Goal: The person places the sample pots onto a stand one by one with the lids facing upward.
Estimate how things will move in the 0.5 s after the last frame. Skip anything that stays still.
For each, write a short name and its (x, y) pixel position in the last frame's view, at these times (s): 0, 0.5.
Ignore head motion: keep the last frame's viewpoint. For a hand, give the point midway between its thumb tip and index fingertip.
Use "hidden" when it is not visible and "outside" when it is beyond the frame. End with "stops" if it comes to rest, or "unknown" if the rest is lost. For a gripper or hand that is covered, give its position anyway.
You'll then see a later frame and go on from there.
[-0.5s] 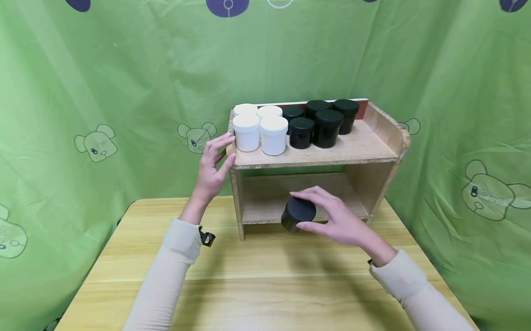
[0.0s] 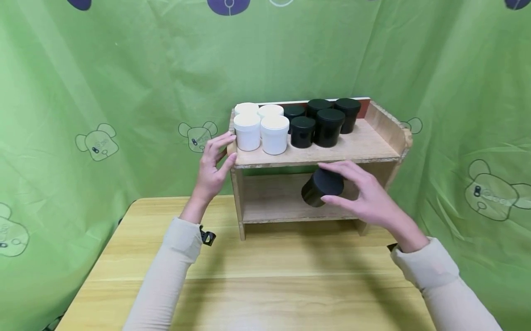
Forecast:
black sample pot: (322, 187) (347, 159)
right hand: (334, 183) (359, 154)

